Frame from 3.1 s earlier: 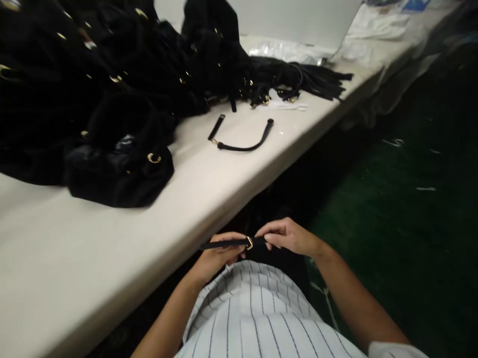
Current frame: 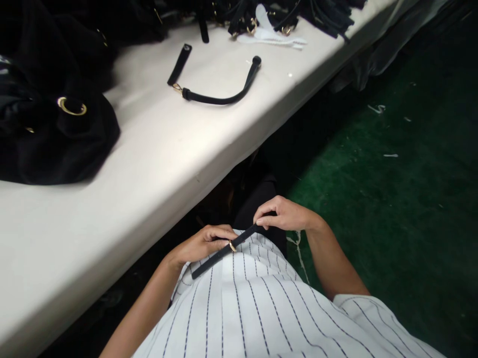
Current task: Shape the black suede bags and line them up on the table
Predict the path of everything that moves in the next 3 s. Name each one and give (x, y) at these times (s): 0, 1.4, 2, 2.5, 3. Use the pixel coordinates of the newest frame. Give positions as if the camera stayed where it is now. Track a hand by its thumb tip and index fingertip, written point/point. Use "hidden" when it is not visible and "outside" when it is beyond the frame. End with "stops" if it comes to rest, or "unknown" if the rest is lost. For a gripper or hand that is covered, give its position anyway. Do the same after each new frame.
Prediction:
black strap with gold clasp: (227, 250) (220, 248) (228, 211) (235, 209) (241, 207)
left hand: (232, 243)/(241, 246) (236, 236)/(243, 235) (245, 219)/(243, 225) unknown
right hand: (256, 223)/(255, 228) (250, 230)/(243, 228) (245, 230)/(234, 213) unknown

